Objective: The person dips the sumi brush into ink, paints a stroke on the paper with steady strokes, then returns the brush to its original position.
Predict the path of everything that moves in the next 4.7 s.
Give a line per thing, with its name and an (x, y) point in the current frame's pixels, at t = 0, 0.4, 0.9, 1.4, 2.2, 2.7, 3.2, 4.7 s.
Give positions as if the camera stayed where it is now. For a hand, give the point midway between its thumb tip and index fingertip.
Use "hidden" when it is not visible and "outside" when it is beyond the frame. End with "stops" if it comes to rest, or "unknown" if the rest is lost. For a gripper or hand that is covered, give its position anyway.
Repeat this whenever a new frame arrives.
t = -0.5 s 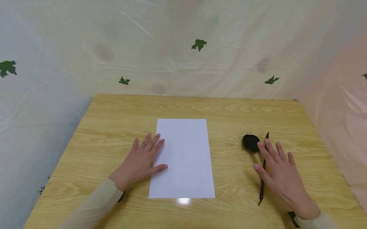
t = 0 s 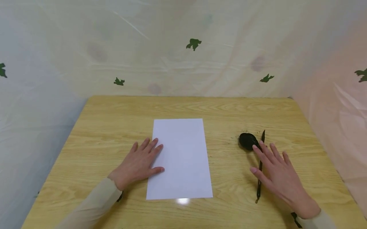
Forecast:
right hand: (253, 157) (257, 161) (259, 162) (261, 164) (259, 168) (259, 167) (258, 167) (262, 161)

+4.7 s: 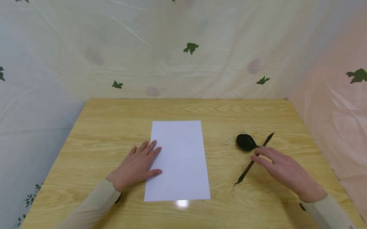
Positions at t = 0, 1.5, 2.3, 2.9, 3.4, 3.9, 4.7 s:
dark sumi brush with hanging loop: (255, 158) (280, 138) (283, 129) (277, 126) (276, 126) (275, 126) (280, 127)
right hand: (259, 160) (275, 136) (277, 127) (272, 126) stops

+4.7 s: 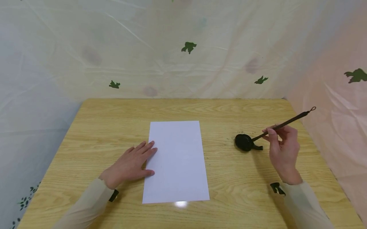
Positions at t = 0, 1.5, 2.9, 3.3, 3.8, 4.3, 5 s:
right hand: (273, 127) (279, 125) (278, 126) (276, 125) (277, 126) (280, 126) (283, 126)

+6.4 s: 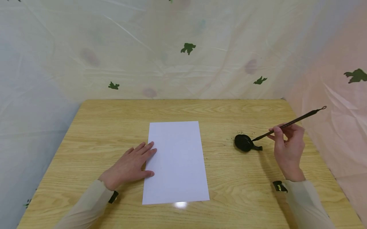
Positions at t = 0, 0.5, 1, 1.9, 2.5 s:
dark sumi brush with hanging loop: (284, 126) (285, 126) (291, 126) (278, 123) (250, 123)
right hand: (281, 125) (281, 125) (287, 124) (272, 121) (245, 122)

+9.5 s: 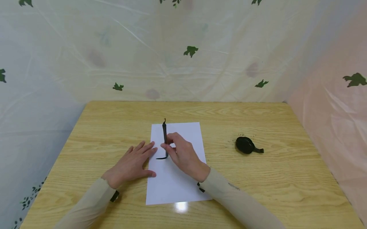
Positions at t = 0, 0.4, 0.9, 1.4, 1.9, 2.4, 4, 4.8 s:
dark sumi brush with hanging loop: (166, 140) (167, 140) (169, 139) (171, 139) (172, 139) (174, 138) (180, 139) (183, 138)
right hand: (164, 143) (165, 143) (167, 144) (169, 143) (171, 143) (172, 142) (177, 142) (181, 142)

